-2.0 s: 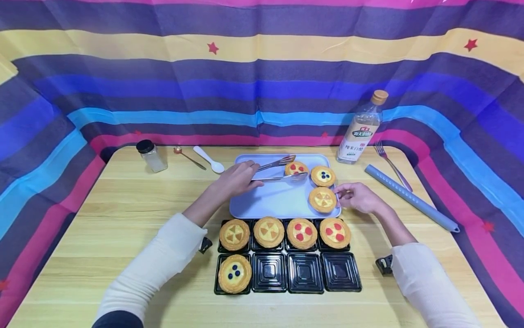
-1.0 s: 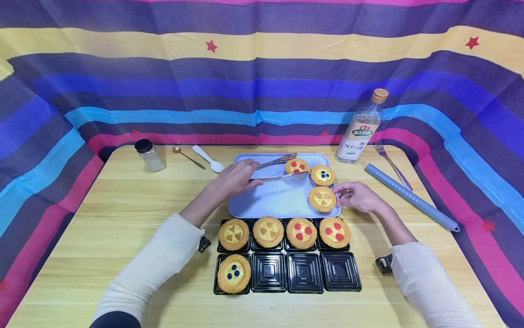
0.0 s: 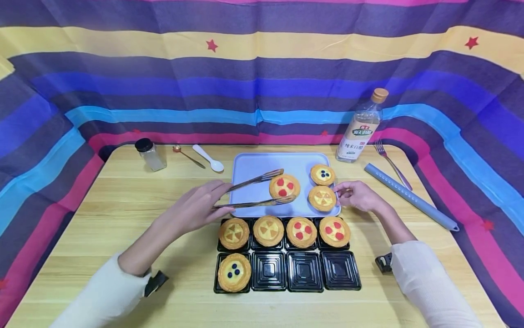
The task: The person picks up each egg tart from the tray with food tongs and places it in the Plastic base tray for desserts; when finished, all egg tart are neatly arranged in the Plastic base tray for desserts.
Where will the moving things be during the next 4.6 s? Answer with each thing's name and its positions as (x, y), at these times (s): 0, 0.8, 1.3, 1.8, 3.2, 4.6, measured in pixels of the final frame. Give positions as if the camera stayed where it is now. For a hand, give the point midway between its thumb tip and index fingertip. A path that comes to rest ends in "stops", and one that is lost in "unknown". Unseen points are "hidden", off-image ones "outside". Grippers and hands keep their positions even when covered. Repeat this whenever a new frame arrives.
metal food tongs: (246, 194) (222, 260) (221, 273) (221, 273) (252, 222) (292, 197)
egg tart with red berries: (284, 188) (273, 256) (272, 270) stops
left hand: (232, 201) (210, 264) (212, 276) (211, 277) (245, 225) (283, 202)

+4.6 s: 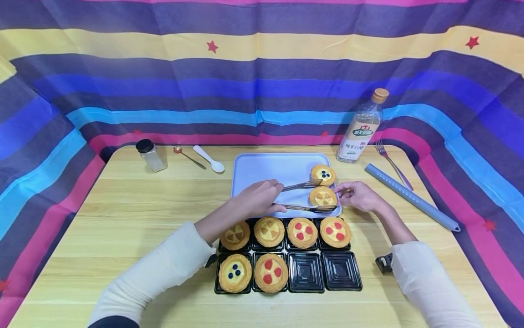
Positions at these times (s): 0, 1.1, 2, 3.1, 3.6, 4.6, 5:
metal food tongs: (292, 198) (290, 193) (268, 216) (269, 265) (267, 266) (282, 227) (283, 194)
egg tart with yellow fruit wedges: (323, 199) (320, 192) (310, 215) (311, 271) stops
left hand: (284, 202) (279, 199) (260, 220) (257, 269) (255, 270) (275, 230) (278, 197)

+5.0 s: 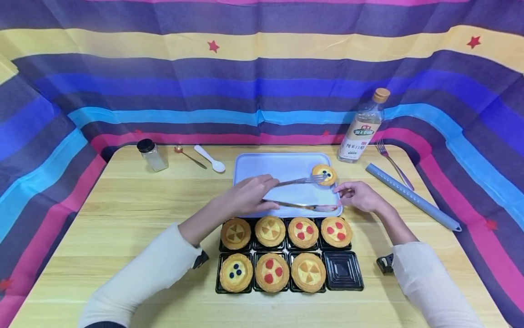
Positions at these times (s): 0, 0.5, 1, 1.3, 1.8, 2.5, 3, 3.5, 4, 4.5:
metal food tongs: (284, 193) (293, 171) (295, 173) (296, 174) (293, 171) (284, 176) (285, 201) (301, 236) (308, 256) (305, 258)
egg tart with blueberries: (324, 176) (324, 176) (324, 176) (324, 174) (323, 170) (321, 175) (329, 202) (349, 244) (355, 269) (348, 270)
left hand: (279, 196) (285, 177) (289, 178) (289, 179) (286, 177) (276, 182) (276, 204) (291, 239) (300, 258) (296, 261)

